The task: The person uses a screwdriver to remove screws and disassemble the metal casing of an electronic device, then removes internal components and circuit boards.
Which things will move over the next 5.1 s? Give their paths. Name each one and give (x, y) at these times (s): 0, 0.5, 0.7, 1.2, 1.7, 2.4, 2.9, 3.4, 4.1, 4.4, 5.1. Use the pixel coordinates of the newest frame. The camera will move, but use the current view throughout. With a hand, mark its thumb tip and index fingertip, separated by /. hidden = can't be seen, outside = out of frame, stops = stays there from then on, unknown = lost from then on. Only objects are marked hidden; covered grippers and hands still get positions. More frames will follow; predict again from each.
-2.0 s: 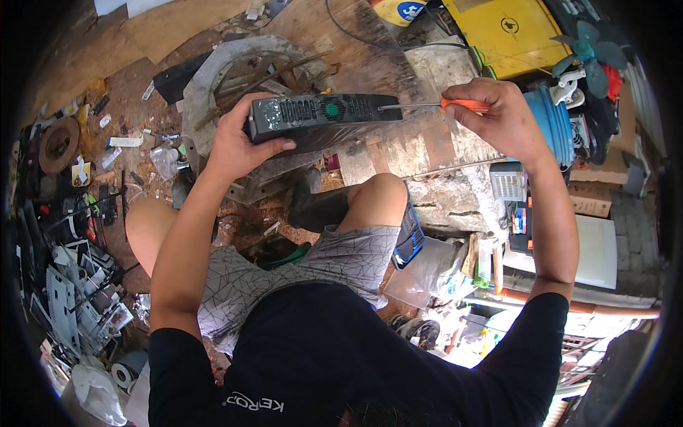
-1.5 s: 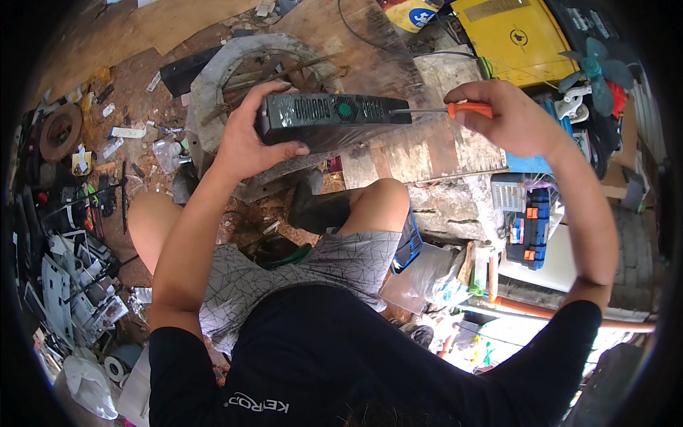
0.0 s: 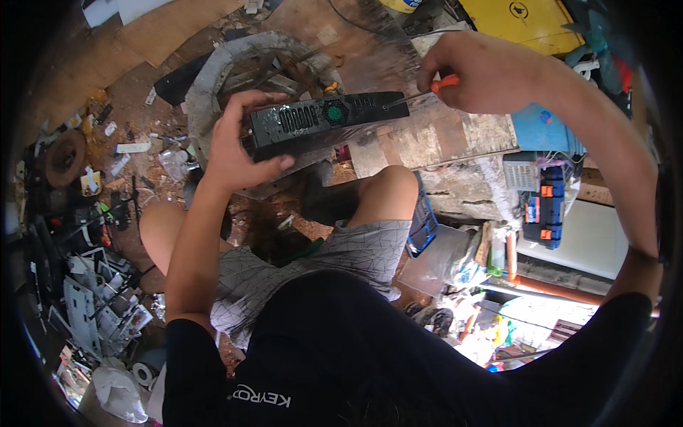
orange-handled screwdriver: (434, 88) (432, 99) (430, 100) (434, 96) (436, 101) (431, 100) (417, 92) (426, 94) (424, 84) (441, 93) (436, 90)
left hand: (293, 156)/(269, 94) (357, 125)/(340, 95) (359, 124)/(344, 99) (360, 133)/(349, 104) (361, 133)/(352, 105) (358, 132)/(348, 104) (356, 128)/(343, 97) (350, 130)/(337, 95) stops
right hand: (449, 93)/(438, 88) (443, 109)/(436, 103) (441, 107)/(437, 102) (446, 100)/(444, 99) (458, 109)/(436, 94) (446, 104)/(459, 119) (435, 93)/(417, 80) (434, 90)/(432, 77) (431, 85)/(419, 58) (429, 98)/(424, 63) (427, 88)/(422, 62)

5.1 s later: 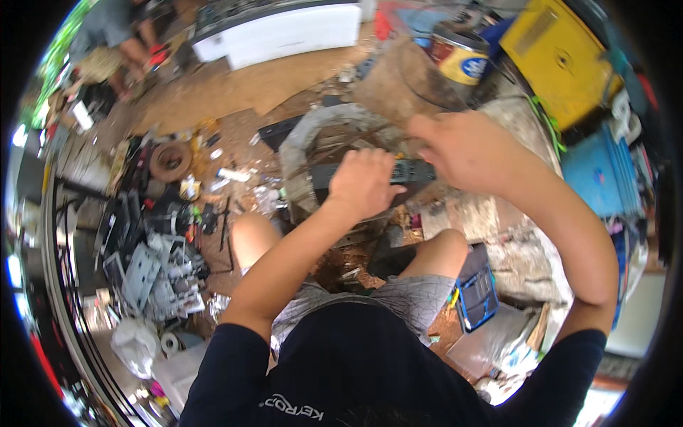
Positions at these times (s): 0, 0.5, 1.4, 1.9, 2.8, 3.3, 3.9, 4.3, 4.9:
orange-handled screwdriver: (435, 154) (434, 153) (441, 152) (438, 150) (436, 152) (439, 135) (434, 142) (440, 155) (464, 139)
left hand: (400, 189)/(385, 162) (404, 188)/(390, 162) (403, 190)/(390, 165) (399, 186)/(388, 157) (396, 186)/(386, 159) (408, 180)/(404, 154) (407, 178)/(405, 158) (409, 178)/(408, 158) (404, 176)/(400, 144)
right hand: (432, 154)/(427, 134) (441, 151)/(435, 137) (451, 152)/(442, 133) (442, 154)/(436, 138) (435, 149)/(412, 131) (431, 143)/(430, 121) (431, 147)/(435, 124) (443, 156)/(432, 137) (473, 147)/(478, 139)

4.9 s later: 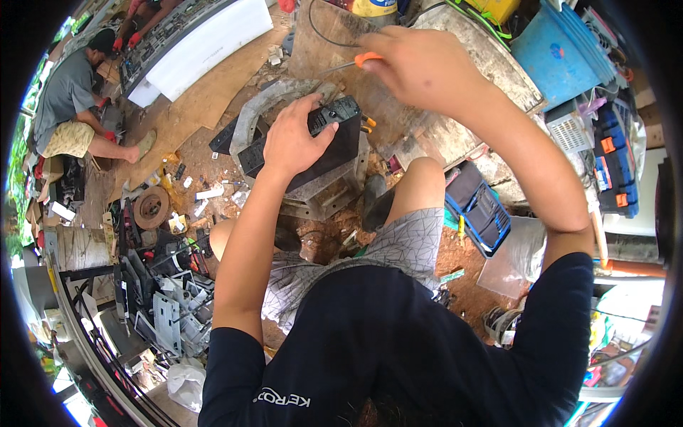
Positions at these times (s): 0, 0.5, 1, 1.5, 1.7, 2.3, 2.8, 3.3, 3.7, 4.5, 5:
black video recorder box: (304, 142) (305, 147) (303, 147) (312, 140) (280, 157) (289, 169) (292, 164) (293, 165) (294, 165) (293, 164) (291, 158)
orange-handled screwdriver: (360, 61) (414, 101) (388, 110) (405, 103) (442, 113) (404, 123) (385, 108) (387, 109) (379, 105) (377, 103) (371, 100)
left hand: (332, 126)/(316, 98) (298, 128)/(287, 84) (268, 121)/(256, 89) (295, 172)/(274, 155) (309, 157)/(288, 128) (321, 167)/(315, 138) (336, 161)/(318, 134) stops
right hand: (373, 63)/(378, 53) (418, 110)/(418, 101) (397, 117)/(397, 110) (410, 109)/(404, 105) (444, 119)/(437, 118) (431, 128)/(411, 115) (399, 103)/(390, 96) (398, 108)/(392, 99) (380, 101)/(383, 87) (374, 101)/(395, 100) (372, 96)/(367, 91)

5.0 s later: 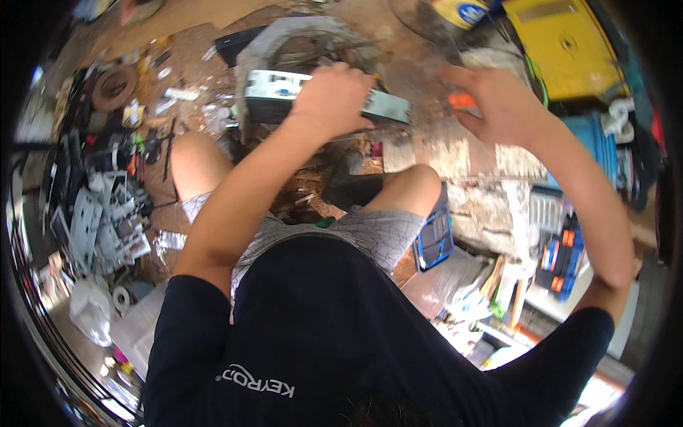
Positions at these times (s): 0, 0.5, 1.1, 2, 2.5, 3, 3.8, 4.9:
black video recorder box: (328, 99) (319, 98) (328, 100) (333, 103) (337, 104) (353, 92) (330, 104) (315, 103)
orange-handled screwdriver: (455, 101) (473, 104) (461, 102) (484, 95) (457, 125) (470, 148) (435, 100) (354, 56)
left hand: (366, 123)/(361, 86) (377, 122)/(373, 96) (370, 123)/(366, 88) (366, 125)/(362, 86) (276, 119)/(283, 61) (297, 108)/(287, 68) (293, 110)/(297, 42) (304, 111)/(297, 70)
right hand: (459, 100)/(454, 91) (485, 108)/(473, 96) (479, 97)/(471, 72) (498, 107)/(493, 100) (463, 139)/(452, 131) (474, 159)/(465, 149) (459, 113)/(448, 97) (390, 62)/(367, 47)

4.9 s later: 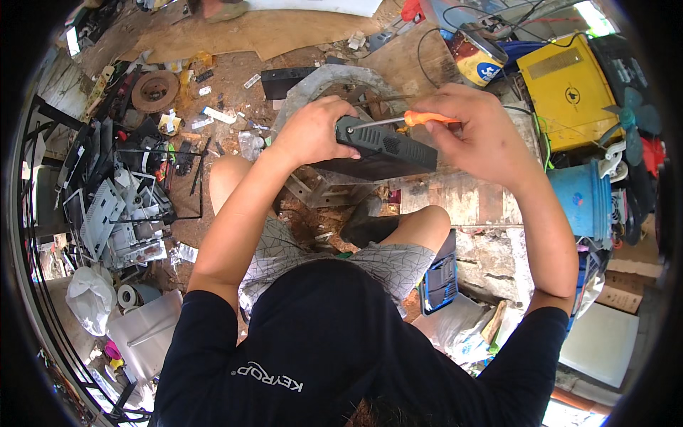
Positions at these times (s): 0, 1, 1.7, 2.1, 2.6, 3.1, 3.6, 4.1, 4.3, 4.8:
orange-handled screwdriver: (410, 117) (376, 109) (378, 104) (379, 100) (378, 111) (378, 111) (457, 127) (416, 121) (412, 120) (476, 141)
small metal piece: hidden hidden hidden hidden hidden hidden hidden (262, 80) (172, 122) hidden
left hand: (353, 153)/(351, 117) (357, 150)/(354, 116) (359, 156)/(355, 119) (358, 152)/(357, 114) (351, 141)/(348, 128) (350, 139)/(347, 124) (356, 133)/(344, 124) (255, 82)/(243, 90) (190, 114)/(178, 106) (321, 110)/(322, 103)
right hand: (434, 125)/(420, 112) (384, 115)/(381, 104) (385, 110)/(382, 92) (392, 107)/(378, 86) (380, 118)/(373, 94) (394, 113)/(384, 95) (457, 146)/(463, 133) (411, 135)/(422, 126) (411, 134)/(423, 124) (466, 150)/(469, 136)

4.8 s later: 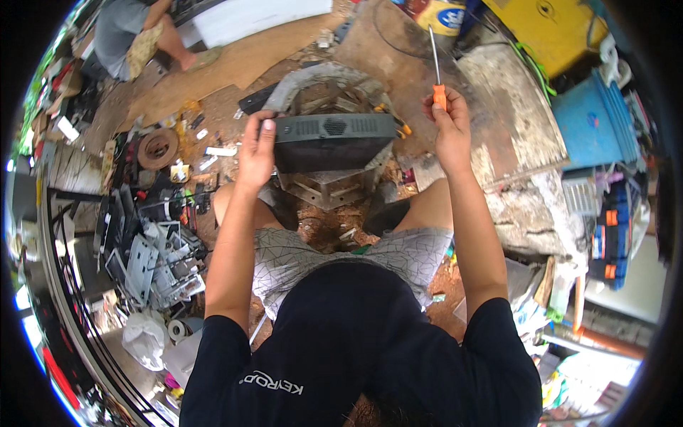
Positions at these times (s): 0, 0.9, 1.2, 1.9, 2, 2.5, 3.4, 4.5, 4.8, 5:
black video recorder box: (332, 140) (310, 136) (305, 133) (309, 138) (310, 139) (301, 141) (310, 128) (330, 135) (335, 140) (337, 139)
orange-handled screwdriver: (440, 91) (421, 142) (426, 111) (345, 111) (345, 112) (338, 117) (380, 161) (406, 112) (399, 129) (404, 138)
left hand: (269, 122)/(273, 115) (227, 110)/(238, 101) (219, 105)/(231, 96) (230, 112)/(249, 106) (233, 112)/(251, 107) (224, 100)/(242, 94) (236, 89)/(253, 84) (248, 90)/(270, 91) (266, 102)/(279, 102) (270, 107)/(284, 104)
right hand: (432, 104)/(431, 88) (413, 138)/(416, 121) (411, 115)/(414, 97) (349, 136)/(352, 116) (350, 136)/(354, 117) (350, 135)/(350, 125) (374, 149)/(379, 138) (375, 124)/(393, 90) (383, 144)/(389, 116) (387, 150)/(393, 121)

